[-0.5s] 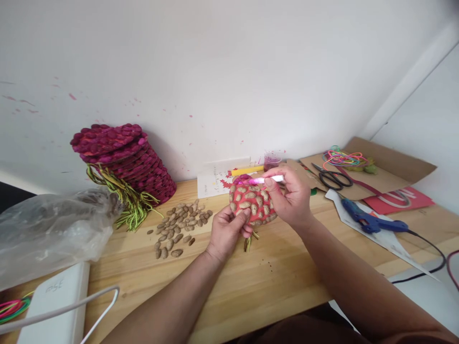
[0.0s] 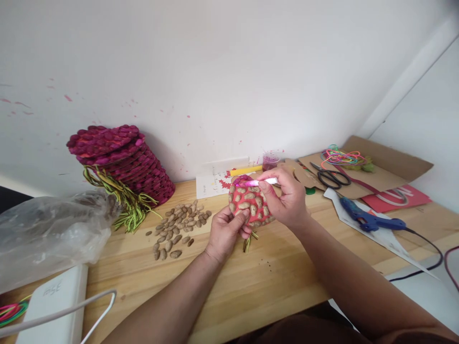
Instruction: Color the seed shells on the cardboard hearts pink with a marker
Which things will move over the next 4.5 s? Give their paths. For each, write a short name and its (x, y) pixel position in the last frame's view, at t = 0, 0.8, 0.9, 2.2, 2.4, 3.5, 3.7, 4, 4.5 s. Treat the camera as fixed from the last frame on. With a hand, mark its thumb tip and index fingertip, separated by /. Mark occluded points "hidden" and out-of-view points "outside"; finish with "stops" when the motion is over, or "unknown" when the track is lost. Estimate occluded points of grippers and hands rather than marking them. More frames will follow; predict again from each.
white marker with pink tip: (259, 183) (265, 178) (265, 177) (265, 177) (281, 164) (275, 156) (278, 152) (278, 155) (274, 171)
right hand: (263, 182)/(260, 181) (269, 177)/(266, 176) (269, 177)/(266, 176) (269, 177)/(266, 175) (289, 159)/(286, 159) (273, 153)/(276, 156) (276, 148)/(277, 152) (280, 150)/(280, 152) (281, 165)/(279, 165)

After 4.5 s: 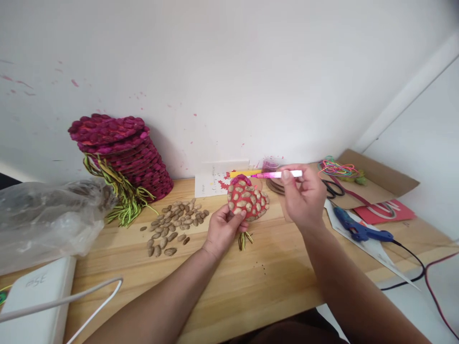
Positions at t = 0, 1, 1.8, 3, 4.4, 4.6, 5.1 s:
white marker with pink tip: (277, 175) (268, 188) (270, 187) stops
right hand: (284, 170)/(281, 170) (273, 189)/(269, 187) (274, 188)/(271, 186) (277, 187)/(275, 186) (276, 189)/(272, 187) (276, 188)/(273, 187) (278, 186)/(275, 184)

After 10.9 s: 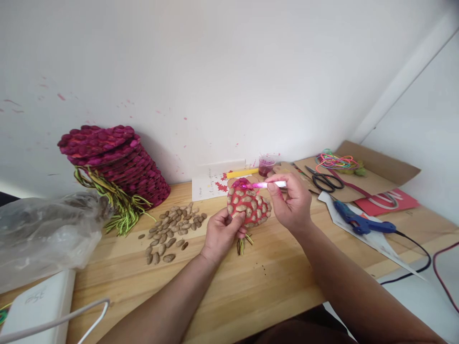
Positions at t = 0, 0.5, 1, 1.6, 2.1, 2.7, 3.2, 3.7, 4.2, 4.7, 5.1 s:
white marker with pink tip: (265, 185) (267, 184) (267, 184) (266, 185) (268, 185) (267, 186) (270, 185) (268, 186) (268, 185) (276, 182) (275, 182)

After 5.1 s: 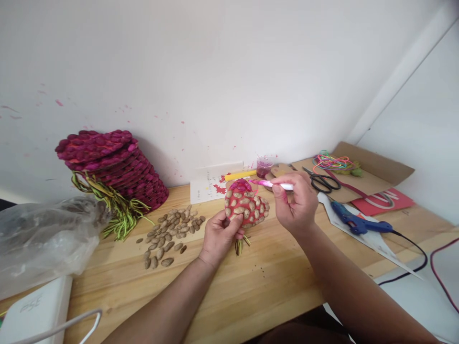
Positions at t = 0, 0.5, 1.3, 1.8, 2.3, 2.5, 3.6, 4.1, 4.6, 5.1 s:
white marker with pink tip: (272, 184) (277, 177) (270, 157) (270, 157) (276, 157) (259, 181) (253, 190) (250, 198) (251, 202) (253, 198)
right hand: (274, 187)/(271, 184) (282, 176)/(279, 175) (269, 153)/(269, 156) (268, 155)/(269, 158) (283, 150)/(280, 154) (265, 177)/(261, 178) (259, 191)/(256, 188) (254, 200)/(250, 196) (255, 203)/(250, 201) (257, 199)/(253, 197)

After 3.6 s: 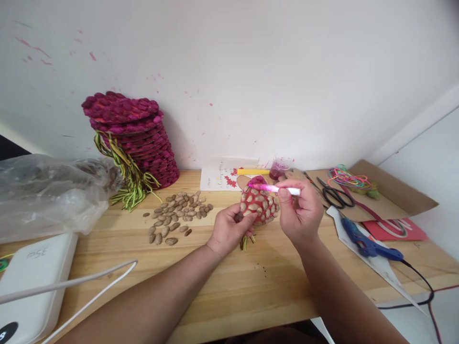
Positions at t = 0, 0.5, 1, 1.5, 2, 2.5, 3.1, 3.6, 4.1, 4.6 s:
white marker with pink tip: (274, 188) (270, 196) (272, 200) (275, 196) (274, 199) (272, 200) (277, 196) (280, 195) (287, 192) (284, 191)
left hand: (262, 213)/(255, 217) (260, 212)/(253, 216) (256, 214)/(251, 220) (255, 214)/(253, 218) (253, 215)/(252, 220) (252, 214)/(249, 221) (253, 215)/(250, 220) (254, 214)/(249, 220) (258, 214)/(251, 219) (261, 214)/(253, 215)
right hand: (280, 190)/(277, 187) (273, 198)/(271, 194) (275, 202)/(272, 199) (278, 198)/(275, 196) (277, 201)/(275, 198) (275, 202)/(272, 202) (280, 199)/(278, 197) (284, 196)/(281, 194) (290, 194)/(288, 191) (289, 193)/(286, 190)

